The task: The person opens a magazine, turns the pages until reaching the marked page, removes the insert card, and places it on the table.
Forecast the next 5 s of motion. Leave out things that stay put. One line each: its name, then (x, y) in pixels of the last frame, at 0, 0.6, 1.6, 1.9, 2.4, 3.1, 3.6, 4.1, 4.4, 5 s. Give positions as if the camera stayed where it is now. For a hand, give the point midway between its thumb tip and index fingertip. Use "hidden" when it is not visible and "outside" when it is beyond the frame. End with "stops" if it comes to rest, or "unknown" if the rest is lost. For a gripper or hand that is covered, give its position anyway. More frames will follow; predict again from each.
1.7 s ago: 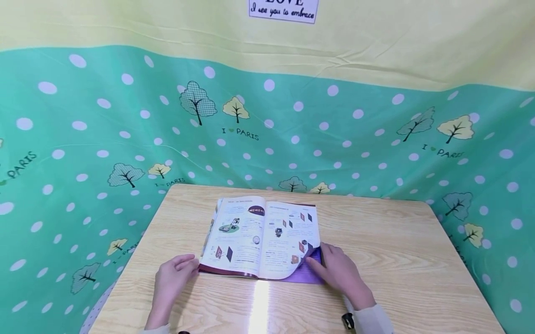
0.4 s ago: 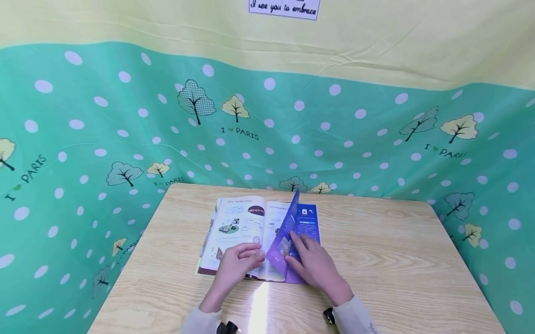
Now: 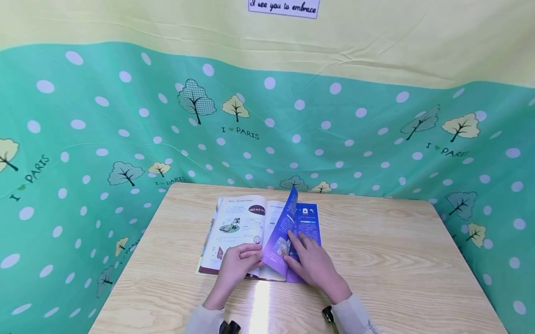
left hand: (258, 253) (231, 254) (197, 261) (195, 262) (193, 265) (193, 260) (222, 253) (257, 255) (261, 257) (243, 255)
right hand: (284, 246) (295, 254) (299, 269) (299, 269) (305, 259) (309, 249) (295, 246) (285, 247) (283, 248) (292, 252)

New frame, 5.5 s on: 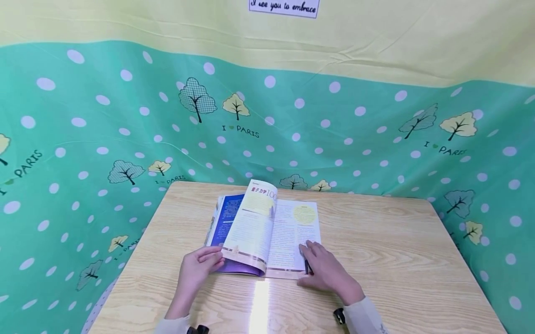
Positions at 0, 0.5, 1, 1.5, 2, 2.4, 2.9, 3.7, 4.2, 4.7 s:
left hand: (217, 254) (203, 258) (196, 260) (195, 262) (192, 259) (211, 248) (253, 253) (264, 259) (255, 257) (215, 258)
right hand: (296, 264) (297, 266) (298, 264) (307, 248) (309, 255) (299, 242) (290, 245) (285, 245) (287, 249) (291, 267)

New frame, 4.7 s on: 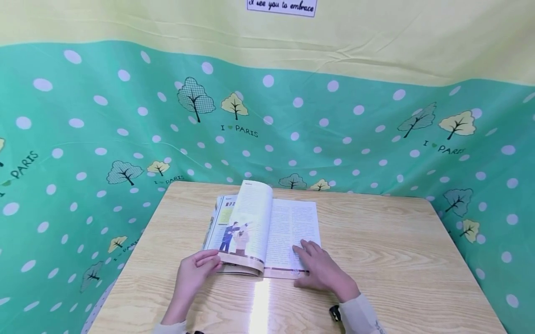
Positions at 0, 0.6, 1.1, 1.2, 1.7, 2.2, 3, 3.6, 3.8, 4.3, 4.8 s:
left hand: (214, 258) (199, 262) (193, 264) (193, 264) (191, 266) (197, 257) (263, 256) (262, 252) (260, 251) (229, 249) (200, 257)
right hand: (291, 266) (292, 266) (301, 252) (305, 247) (310, 247) (296, 244) (287, 243) (284, 244) (284, 245) (290, 258) (291, 265)

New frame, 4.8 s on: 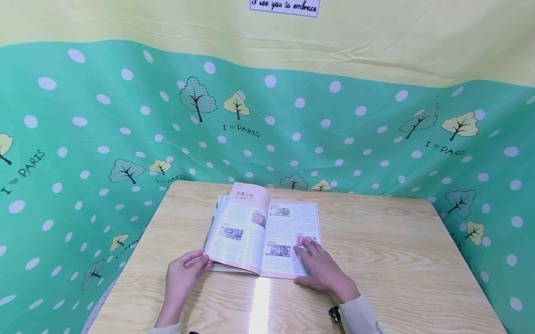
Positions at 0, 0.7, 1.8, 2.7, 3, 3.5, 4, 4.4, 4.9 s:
left hand: (201, 256) (197, 263) (228, 249) (267, 246) (265, 247) (239, 247) (208, 256) (195, 260) (194, 263)
right hand: (292, 265) (298, 258) (297, 246) (289, 247) (289, 248) (291, 255) (291, 267) stops

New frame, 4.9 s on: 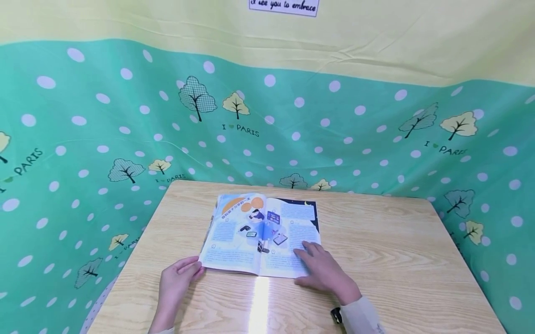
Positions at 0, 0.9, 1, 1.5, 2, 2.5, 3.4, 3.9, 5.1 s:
left hand: (194, 263) (192, 262) (192, 262) (191, 262) (190, 255) (216, 249) (258, 252) (251, 252) (194, 256)
right hand: (291, 267) (288, 267) (290, 267) (304, 251) (314, 254) (302, 243) (282, 245) (283, 247) (292, 264)

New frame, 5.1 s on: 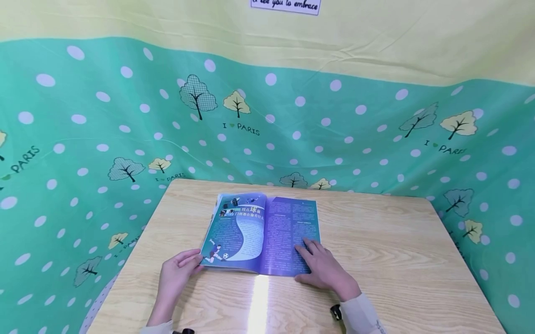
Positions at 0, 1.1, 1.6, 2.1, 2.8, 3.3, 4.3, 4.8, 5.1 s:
left hand: (195, 255) (190, 254) (197, 251) (231, 246) (261, 246) (257, 248) (204, 253) (195, 256) (193, 257)
right hand: (292, 263) (309, 244) (309, 246) (297, 242) (287, 245) (289, 247) (294, 263) (295, 263) (299, 258)

